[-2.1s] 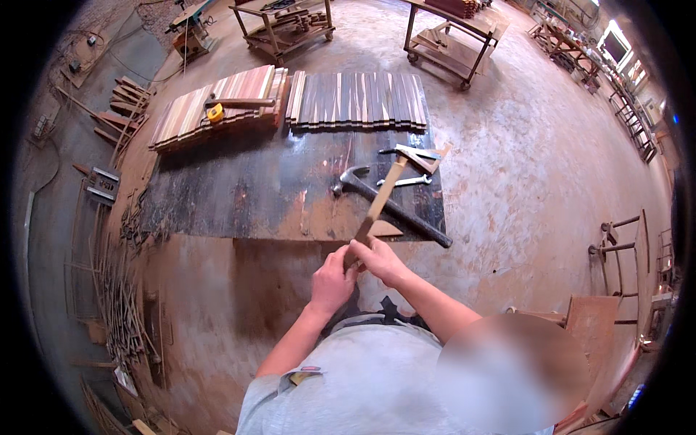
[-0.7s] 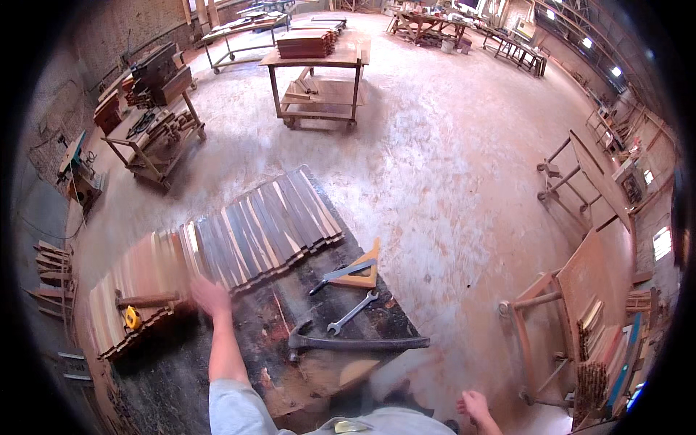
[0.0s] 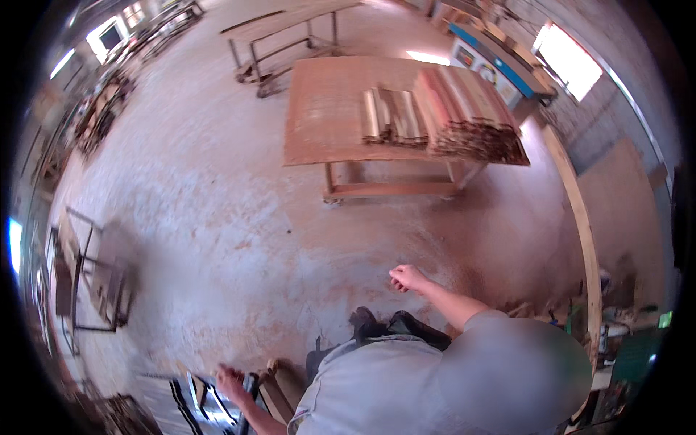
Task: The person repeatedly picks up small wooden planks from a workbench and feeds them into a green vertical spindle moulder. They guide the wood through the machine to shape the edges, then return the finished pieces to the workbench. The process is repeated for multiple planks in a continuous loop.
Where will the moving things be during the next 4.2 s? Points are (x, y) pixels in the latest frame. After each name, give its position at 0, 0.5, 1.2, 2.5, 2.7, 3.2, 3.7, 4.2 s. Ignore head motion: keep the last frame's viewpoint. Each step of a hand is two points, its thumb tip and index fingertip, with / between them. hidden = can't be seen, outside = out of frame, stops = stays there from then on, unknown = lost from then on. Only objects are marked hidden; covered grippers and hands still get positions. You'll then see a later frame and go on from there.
small wooden plank: hidden (375, 110) (388, 107) (580, 296) (583, 302) (581, 318) (586, 344) (589, 344)
left hand: (219, 364)/(229, 369) (374, 166)/(366, 162) (391, 146)/(394, 147) (575, 253)/(573, 256) (577, 269)/(575, 270) (579, 285)/(577, 287) (584, 321)/(578, 317) (584, 325)/(577, 323)
right hand: (391, 273)/(392, 278) (466, 293)/(460, 298) (465, 301)/(459, 303) (535, 384)/(528, 384) (524, 390)/(518, 388) (517, 401)/(512, 398) (513, 415)/(508, 412) (546, 423)/(541, 415)

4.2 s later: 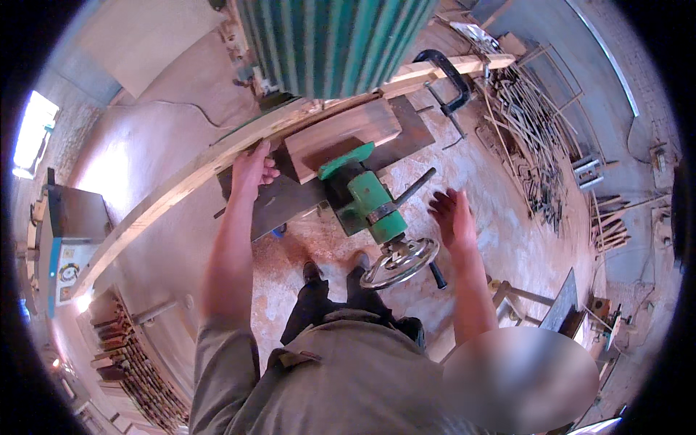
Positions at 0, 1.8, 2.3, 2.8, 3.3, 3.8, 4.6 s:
small wooden plank: (304, 124) (295, 131) (281, 137) stops
green feed lever with white handle: hidden hidden hidden hidden (601, 97) (591, 112) (576, 127)

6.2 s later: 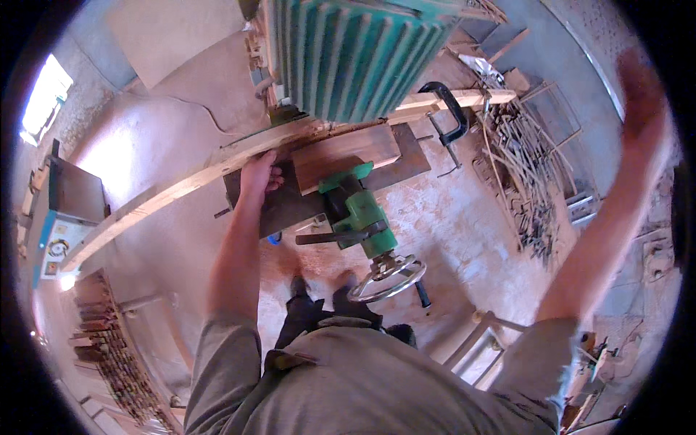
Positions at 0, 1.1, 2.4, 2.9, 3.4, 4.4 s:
small wooden plank: (307, 141) (306, 146) (432, 337) (481, 407) outside outside
dark metal vise lever: (323, 237) (429, 216) hidden hidden hidden hidden
left hand: (269, 155)/(269, 162) (280, 156)/(281, 166) (363, 336)/(365, 316) (458, 396)/(466, 393) (470, 392)/(475, 388) (384, 379)/(382, 377)

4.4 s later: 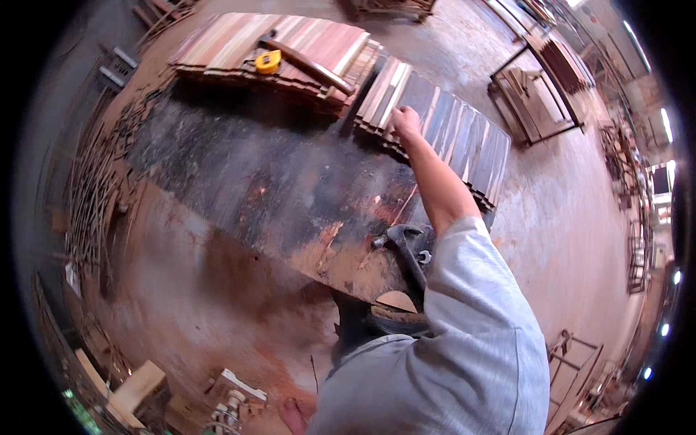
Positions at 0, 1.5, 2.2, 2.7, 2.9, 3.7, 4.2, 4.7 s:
left hand: (295, 400)/(295, 397) outside outside outside outside outside outside outside
right hand: (387, 111)/(389, 112) (289, 425)/(291, 421) (318, 429)/(319, 423) (296, 421)/(298, 417) (275, 423)/(279, 418) (248, 391)/(252, 388) (244, 393)/(248, 390) (213, 388)/(216, 386)

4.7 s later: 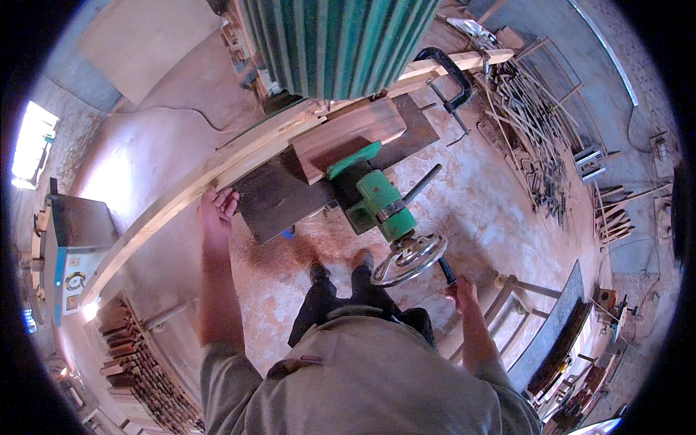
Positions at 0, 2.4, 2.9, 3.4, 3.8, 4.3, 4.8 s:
small wooden plank: (272, 150) (299, 131) (291, 133) stops
green feed lever with white handle: hidden hidden hidden (610, 66) (608, 84) (600, 100) (589, 118)
left hand: (212, 187)/(218, 184) (276, 150)/(271, 151) (273, 149)/(272, 156) (272, 149)/(271, 156) (272, 150)/(271, 152) (271, 149)/(266, 148) (271, 149)/(270, 153)

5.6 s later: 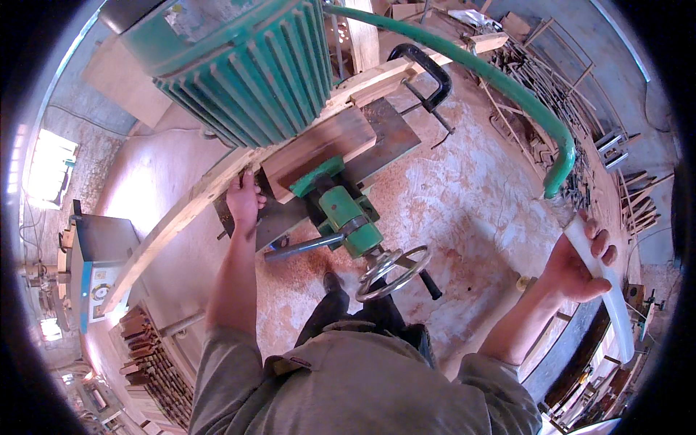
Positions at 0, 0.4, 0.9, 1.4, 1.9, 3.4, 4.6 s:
small wooden plank: (264, 158) (265, 154) (271, 154) (283, 148) (271, 157) (427, 265) outside
green feed lever with white handle: (552, 125) (542, 131) (568, 109) hidden hidden hidden hidden
dark metal vise lever: (297, 249) (297, 249) (297, 249) (297, 249) (357, 214) hidden hidden
left hand: (250, 172)/(253, 173) (250, 171)/(254, 175) (254, 170)/(256, 170) (260, 164)/(263, 167) (256, 176)/(260, 180) (313, 312)/(327, 302) (436, 305)/(429, 300)
right hand: (606, 294)/(606, 262) (591, 292)/(596, 259) (630, 275)/(627, 242) unknown

